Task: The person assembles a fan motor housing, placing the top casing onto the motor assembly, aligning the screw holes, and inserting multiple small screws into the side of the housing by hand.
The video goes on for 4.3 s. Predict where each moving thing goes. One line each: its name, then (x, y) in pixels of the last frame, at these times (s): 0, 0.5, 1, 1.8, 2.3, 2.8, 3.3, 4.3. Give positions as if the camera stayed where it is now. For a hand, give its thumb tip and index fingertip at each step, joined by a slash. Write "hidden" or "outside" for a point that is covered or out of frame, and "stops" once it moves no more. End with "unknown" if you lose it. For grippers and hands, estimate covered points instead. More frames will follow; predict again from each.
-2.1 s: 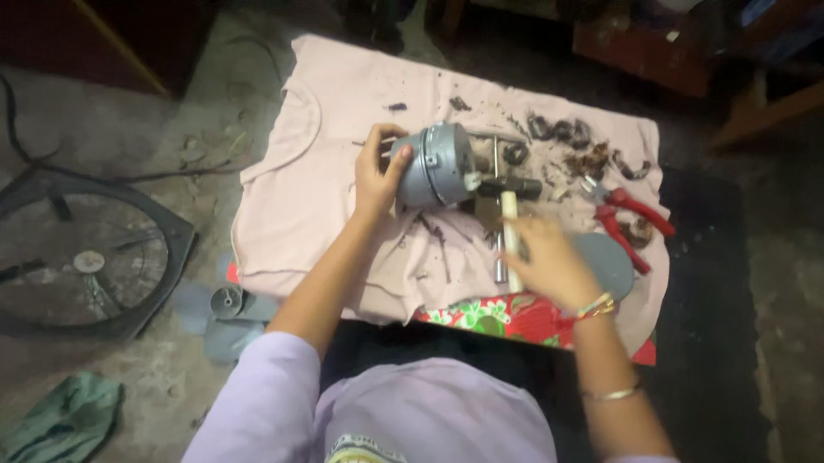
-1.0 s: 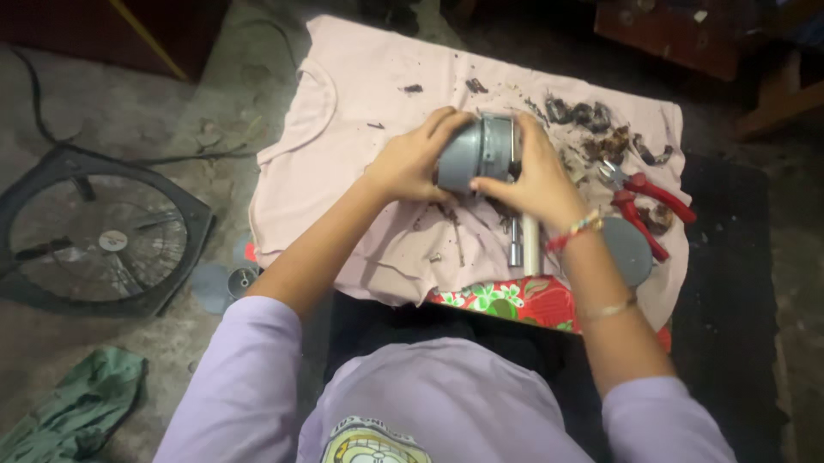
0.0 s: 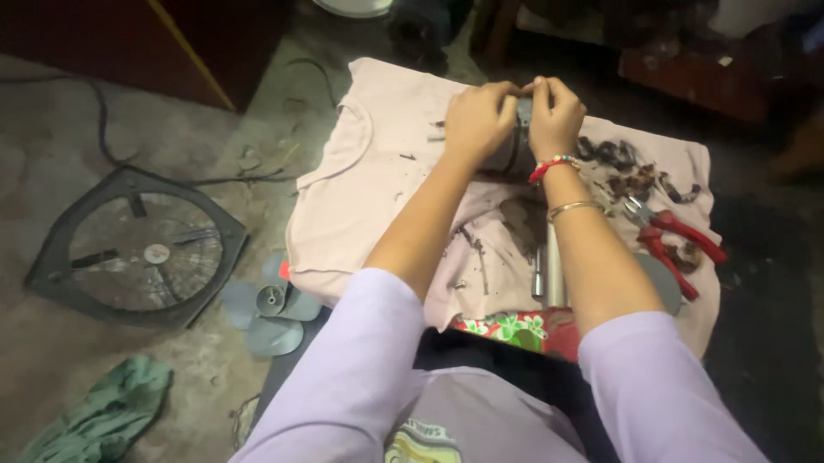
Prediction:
gray cylindrical motor casing: (657, 286) (657, 286) (657, 286) (657, 286) (657, 286) (657, 286) (657, 286) (612, 280)
left hand: (512, 103)/(513, 95) (497, 90)/(496, 88) (497, 97)/(495, 95) (494, 83)/(494, 87) (490, 86)/(492, 87) (487, 85)/(492, 88) stops
right hand: (540, 78)/(530, 88) (538, 97)/(532, 92) (516, 119)/(533, 96) (531, 127)/(539, 98) (543, 122)/(534, 125) (536, 136)/(535, 113) (542, 126)/(539, 134) (610, 312)/(595, 233)

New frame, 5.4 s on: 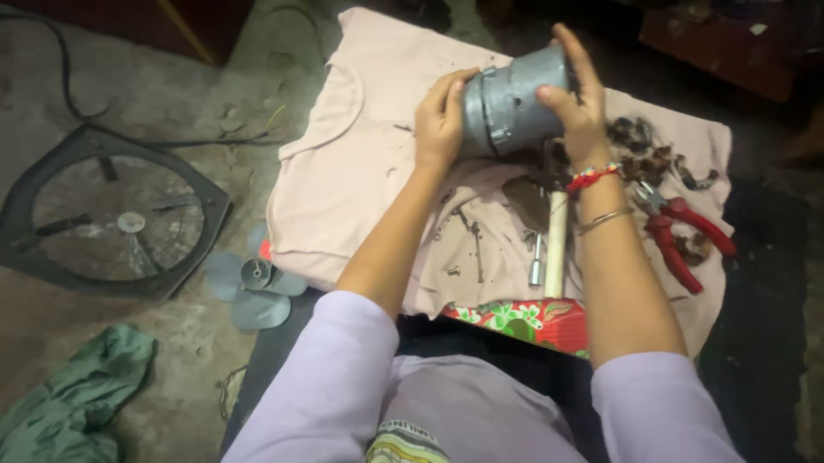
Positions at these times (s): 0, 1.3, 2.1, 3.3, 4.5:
gray cylindrical motor casing: (537, 95) (558, 96) (564, 91) (557, 101) (568, 112)
right hand: (541, 94)/(558, 29) (567, 105)/(565, 38) (572, 102)/(580, 30) (568, 64)/(560, 40) (596, 71)/(570, 73)

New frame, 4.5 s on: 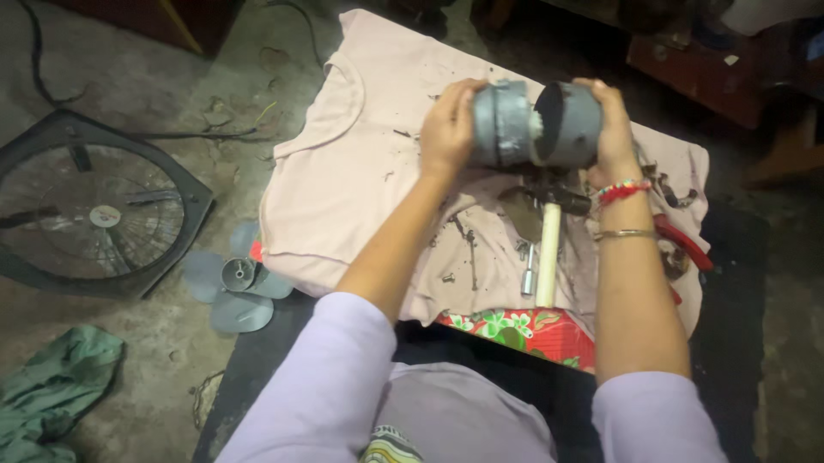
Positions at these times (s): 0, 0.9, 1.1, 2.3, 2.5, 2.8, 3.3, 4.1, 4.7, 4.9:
gray metal fan motor assembly: (496, 125) (488, 125) (489, 123) (489, 128) (488, 127) (484, 132) (482, 135) (487, 132) (487, 134) (482, 150)
gray cylindrical motor casing: (569, 125) (560, 160) (560, 160) (584, 154) (573, 145) (536, 117) (538, 125) (538, 112) (539, 123) (540, 147)
left hand: (466, 91)/(481, 83) (459, 94)/(474, 86) (458, 92)/(473, 84) (460, 93)/(476, 86) (459, 96)/(473, 89) (462, 99)/(476, 91) (463, 99)/(478, 93) (467, 99)/(476, 89) (479, 117)/(484, 95) (484, 183)/(484, 104)
right hand: (600, 86)/(573, 86) (528, 143)/(537, 129) (534, 129)/(531, 130) (598, 142)/(589, 135) (559, 164)/(589, 111) (520, 154)/(567, 64) (520, 163)/(563, 78) (533, 159)/(544, 60) (539, 177)/(554, 76) (539, 200)/(555, 98)

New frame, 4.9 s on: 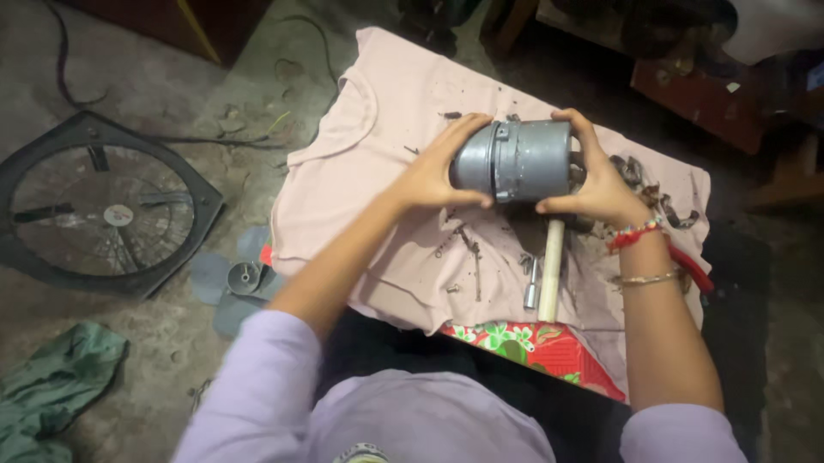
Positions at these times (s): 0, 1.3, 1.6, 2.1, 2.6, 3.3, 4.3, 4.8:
gray metal fan motor assembly: (484, 162) (537, 170) (546, 181) (538, 180) (524, 176) (523, 175) (545, 131) (494, 173)
gray cylindrical motor casing: (541, 161) (564, 122) (587, 139) (579, 148) (550, 134) (544, 127) (593, 89) (534, 186)
hammer with pale handle: (554, 253) (554, 253) (554, 253) (554, 253) (554, 253) (554, 253) (561, 252) (636, 238)
left hand: (485, 194)/(487, 118) (562, 198)/(532, 98) (567, 211)/(549, 110) (562, 213)/(554, 113) (546, 204)/(534, 114) (551, 201)/(522, 109) (557, 173)/(549, 44) (486, 215)/(550, 149)
right hand: (539, 212)/(555, 114) (532, 152)/(596, 74) (575, 179)/(608, 84) (554, 180)/(579, 90) (523, 160)/(556, 78) (517, 148)/(558, 72) (544, 263)/(569, 237) (642, 238)/(619, 231)

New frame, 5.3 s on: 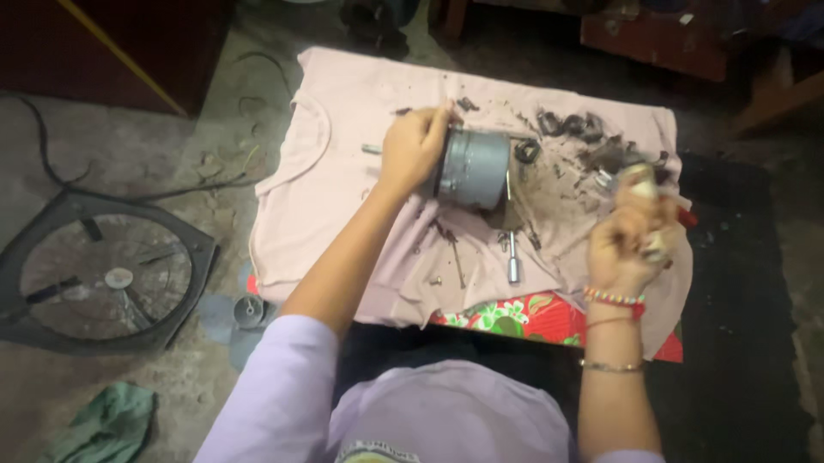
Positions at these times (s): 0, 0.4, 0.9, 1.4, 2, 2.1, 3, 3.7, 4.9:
gray cylindrical motor casing: (479, 168) (472, 166) (467, 167) (472, 159) (469, 161) (469, 157) (469, 157) (474, 156) (462, 160)
hammer with pale handle: (642, 193) (555, 180) (540, 192) (536, 212) (536, 207) (537, 199) (541, 210) (533, 207) (528, 229)
left hand: (452, 108)/(454, 121) (425, 95)/(434, 116) (423, 99)/(429, 117) (426, 92)/(431, 115) (419, 86)/(416, 111) (420, 85)/(418, 109) (419, 86)/(426, 109) (425, 89)/(428, 106) (422, 87)/(428, 112)
right hand: (672, 200)/(643, 173) (564, 197)/(553, 205) (538, 222)/(535, 216) (534, 233)/(535, 230) (525, 219)/(530, 219) (518, 222)/(524, 220) (532, 224)/(532, 220) (523, 213)/(554, 180) (441, 197)/(443, 111)

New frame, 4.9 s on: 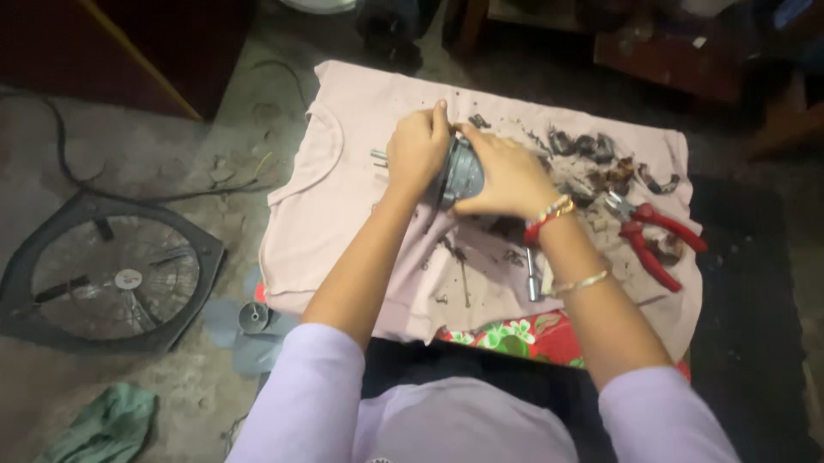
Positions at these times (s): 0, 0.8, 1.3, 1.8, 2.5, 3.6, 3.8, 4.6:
gray metal fan motor assembly: (444, 168) (440, 161) (435, 162) (435, 157) stops
gray cylindrical motor casing: (479, 175) (472, 170) (479, 171) (481, 161) (482, 159) (485, 160) (485, 160) (483, 166)
left hand: (443, 100)/(446, 125) (447, 86)/(439, 118) (443, 94)/(430, 102) (432, 105)/(428, 107) (422, 125)/(431, 114) (433, 123)/(435, 115) (435, 123)/(435, 116) (445, 102)/(439, 105)
right hand: (456, 211)/(463, 125) (448, 204)/(454, 127) (471, 214)/(481, 134) (472, 197)/(481, 125) (471, 192)/(490, 125) (488, 131)/(491, 128) (489, 130)/(490, 131) (463, 194)/(509, 131)

